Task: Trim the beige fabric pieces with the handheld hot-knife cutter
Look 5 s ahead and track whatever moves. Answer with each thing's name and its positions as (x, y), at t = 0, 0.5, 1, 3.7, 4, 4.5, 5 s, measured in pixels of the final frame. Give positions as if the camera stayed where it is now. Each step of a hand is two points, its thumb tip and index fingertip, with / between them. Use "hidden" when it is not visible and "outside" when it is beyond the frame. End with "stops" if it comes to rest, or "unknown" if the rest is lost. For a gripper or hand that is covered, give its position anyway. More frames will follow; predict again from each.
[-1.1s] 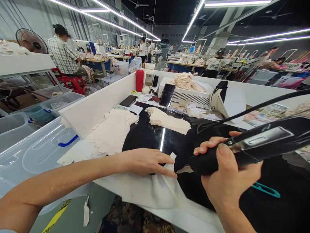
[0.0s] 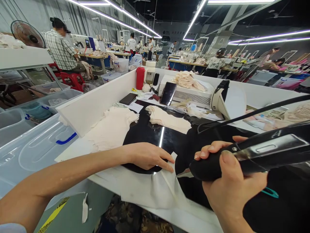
black handheld hot-knife cutter: (259, 153) (248, 144) (242, 140) (252, 135) stops
pale beige fabric piece: (153, 186) (153, 186) (153, 186) (143, 189) (147, 195) (144, 198) (142, 198)
teal thread snips: (267, 191) (267, 191) (267, 191) (223, 194) (207, 196) (188, 195) (184, 204)
left hand: (158, 162)/(171, 176) (157, 162)/(172, 176) (158, 162)/(172, 176) (181, 181)/(167, 172) (193, 199)/(176, 185) (183, 209)/(175, 198) (177, 209)/(170, 202)
right hand: (215, 145)/(236, 140) (210, 137)/(231, 134) (208, 132)/(228, 131) (229, 187)/(203, 183) (206, 192)/(186, 180) (191, 196)/(178, 181) (187, 201)/(172, 187)

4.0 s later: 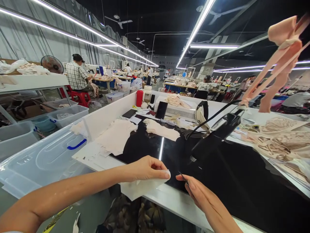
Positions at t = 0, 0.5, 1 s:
teal thread snips: (187, 182) (177, 189) (172, 190)
left hand: (176, 184)/(166, 180) (170, 193)/(166, 190) (167, 197)/(162, 195)
right hand: (187, 180)/(176, 178) (180, 191)/(171, 183) (174, 191)/(165, 185)

